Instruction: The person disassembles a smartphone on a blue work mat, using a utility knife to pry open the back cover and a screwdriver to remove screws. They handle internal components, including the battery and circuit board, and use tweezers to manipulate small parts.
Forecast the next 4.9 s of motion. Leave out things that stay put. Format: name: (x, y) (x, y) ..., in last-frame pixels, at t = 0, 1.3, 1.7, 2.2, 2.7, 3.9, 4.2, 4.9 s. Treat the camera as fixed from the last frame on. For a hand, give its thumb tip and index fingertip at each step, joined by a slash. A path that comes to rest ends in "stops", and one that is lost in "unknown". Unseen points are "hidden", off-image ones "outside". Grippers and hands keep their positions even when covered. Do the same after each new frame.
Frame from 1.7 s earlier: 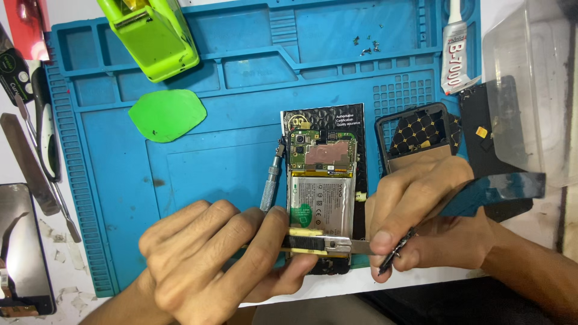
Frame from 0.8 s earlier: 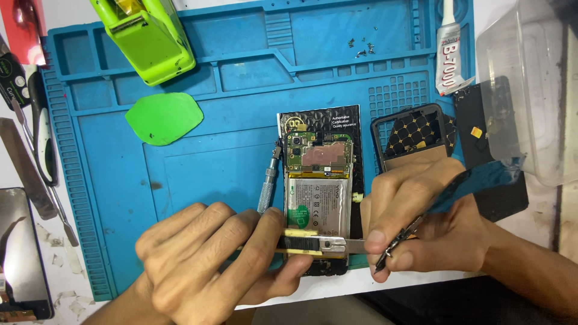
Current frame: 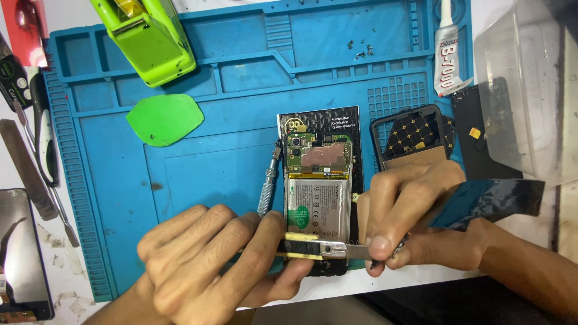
yellow utility knife: (291, 246) (273, 244) (264, 209) (285, 195) (291, 203) (294, 202) (285, 200) (300, 192)
black motherboard cover with film flap: (424, 224) (421, 174) (399, 163) (382, 172) (383, 175) (391, 172) (384, 166) (398, 166)
left hand: (312, 258)/(278, 222) (278, 263)/(263, 213) (261, 225)/(260, 197) (302, 202)/(275, 190) (302, 203)/(281, 190) (309, 208)/(278, 192) (311, 206)/(282, 196) (315, 198)/(289, 193)
right hand: (386, 264)/(376, 249) (369, 193)/(364, 173) (356, 179)/(375, 144) (343, 191)/(346, 170) (352, 194)/(343, 187) (356, 195)/(342, 193) (351, 183)/(341, 199) (360, 176)/(345, 183)

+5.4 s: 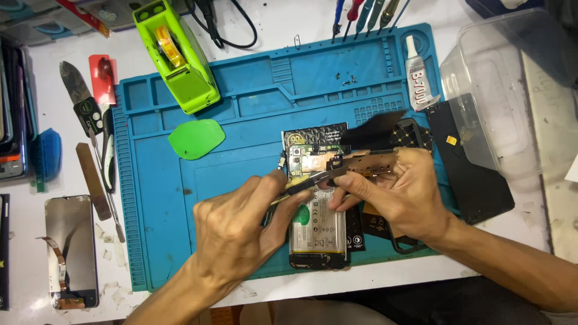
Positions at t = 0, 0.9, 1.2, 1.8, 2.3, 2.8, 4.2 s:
yellow utility knife: (289, 190) (296, 190) (297, 194) (296, 197) (300, 198) (300, 200) (289, 206)
black motherboard cover with film flap: (365, 162) (371, 164) (370, 169) (373, 178) (367, 173) (366, 169) (352, 225)
left hand: (306, 193)/(283, 185) (302, 193)/(289, 181) (304, 198)/(289, 183) (296, 203)/(282, 206) (297, 202)/(283, 224) (295, 197)/(285, 232) (315, 227)/(318, 227)
right hand: (338, 178)/(334, 188) (343, 177)/(337, 170) (342, 185)/(334, 172) (339, 181)/(334, 174) (338, 184)/(336, 183) (340, 184)/(336, 184) (371, 229)/(347, 200)

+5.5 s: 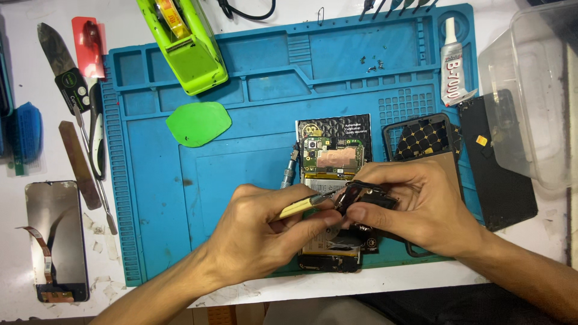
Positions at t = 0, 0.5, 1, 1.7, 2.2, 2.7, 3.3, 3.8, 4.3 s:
yellow utility knife: (296, 208) (308, 203) (311, 194) (312, 199) (313, 199) (312, 199) (318, 194) (319, 199) (293, 210)
black motherboard cover with film flap: (368, 200) (380, 180) (386, 175) (376, 178) (374, 174) (373, 173) (387, 173) (386, 180) (386, 178)
left hand: (335, 220)/(330, 213) (309, 211)/(287, 218) (313, 204)/(296, 205) (311, 208)/(303, 220) (311, 195)/(304, 235) (309, 195)/(301, 235) (315, 202)/(304, 197) (321, 205)/(307, 187) (321, 199)/(310, 177)
right hand: (349, 213)/(344, 207) (364, 195)/(359, 182) (368, 182)/(372, 172) (359, 190)/(360, 185) (358, 188)/(357, 182) (357, 187)/(352, 175) (369, 179)/(371, 168) (368, 185)/(376, 170) (367, 180)/(372, 166)

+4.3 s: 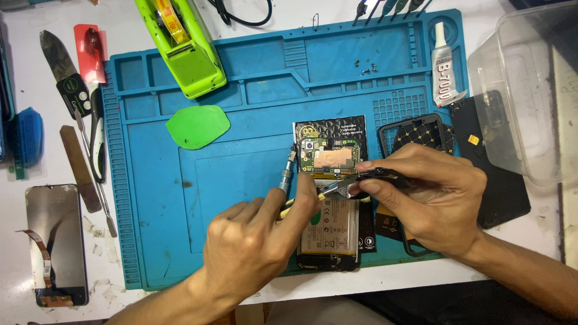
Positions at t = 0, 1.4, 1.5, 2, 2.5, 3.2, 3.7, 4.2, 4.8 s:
yellow utility knife: (291, 209) (288, 211) (311, 196) (292, 210) (292, 203) (322, 203) (301, 204) (301, 202) (306, 213)
black motherboard cover with film flap: (381, 177) (376, 178) (372, 181) (377, 181) (377, 177) (372, 182) (376, 181) (375, 190) (371, 201)
left hand: (318, 198)/(307, 177) (279, 207)/(315, 164) (313, 211)/(323, 173) (292, 200)/(320, 163) (281, 194)/(323, 162) (322, 208)/(314, 197) (326, 207)/(314, 193) (301, 207)/(295, 202) (305, 216)/(287, 221)
right hand: (363, 179)/(367, 165) (356, 186)/(360, 167) (353, 186)/(355, 170) (359, 189)/(360, 171) (356, 184)/(357, 166) (358, 200)/(354, 185) (365, 188)/(362, 186) (364, 196)/(360, 199) (359, 205)/(359, 211)

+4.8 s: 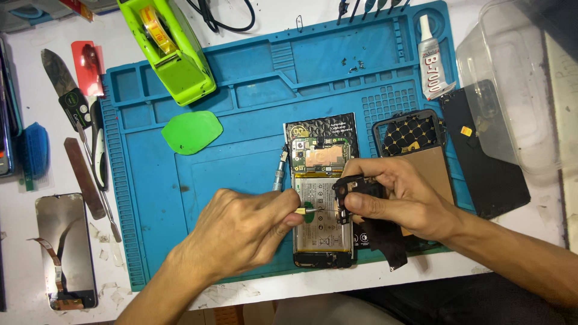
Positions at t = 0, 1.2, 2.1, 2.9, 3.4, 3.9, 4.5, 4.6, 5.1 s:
yellow utility knife: (298, 210) (301, 206) (271, 198) (272, 228) (271, 231) (271, 246) (272, 248) (271, 248) (187, 150)
black motherboard cover with film flap: (359, 196) (359, 190) (361, 191) (359, 220) (355, 231) (350, 235) (351, 236) (350, 236) (326, 191)
left hand: (297, 214)/(280, 219) (307, 213)/(284, 213) (290, 208)/(294, 207) (320, 233)/(320, 223) (320, 238)/(320, 226) (314, 239)/(319, 236) (313, 240)/(318, 236) (313, 243)/(318, 236) (194, 156)/(179, 169)
right hand: (347, 200)/(350, 207) (345, 193)/(347, 201) (350, 205)/(345, 193) (341, 220)/(332, 220) (343, 222)/(335, 226) (343, 227)/(338, 232) (341, 231)/(339, 226) (346, 226)/(332, 229) (321, 203)/(317, 169)

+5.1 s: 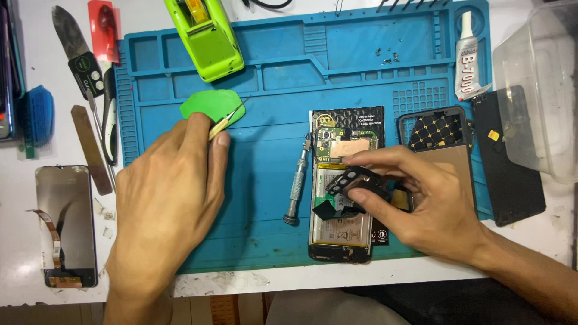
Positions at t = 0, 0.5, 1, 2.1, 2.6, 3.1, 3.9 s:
yellow utility knife: (217, 129) (214, 173) stops
black motherboard cover with film flap: (359, 184) (345, 181) (309, 180) (269, 180) (264, 179) stops
silver precision screwdriver: (299, 179) (286, 180) (237, 155) (193, 171) (196, 197) (198, 188) (209, 190)
left hand: (222, 136)/(203, 149) (292, 182)/(276, 179) (236, 167)/(217, 180) (199, 167)/(188, 174) (210, 194)/(184, 206) (206, 188)/(185, 201) (212, 187)/(187, 206)
right hand: (353, 197)/(352, 161) (337, 187)/(335, 154) (308, 160)/(302, 151) (262, 197)/(261, 175) (277, 191)/(253, 184) (277, 190)/(251, 185) (272, 192)/(261, 190)

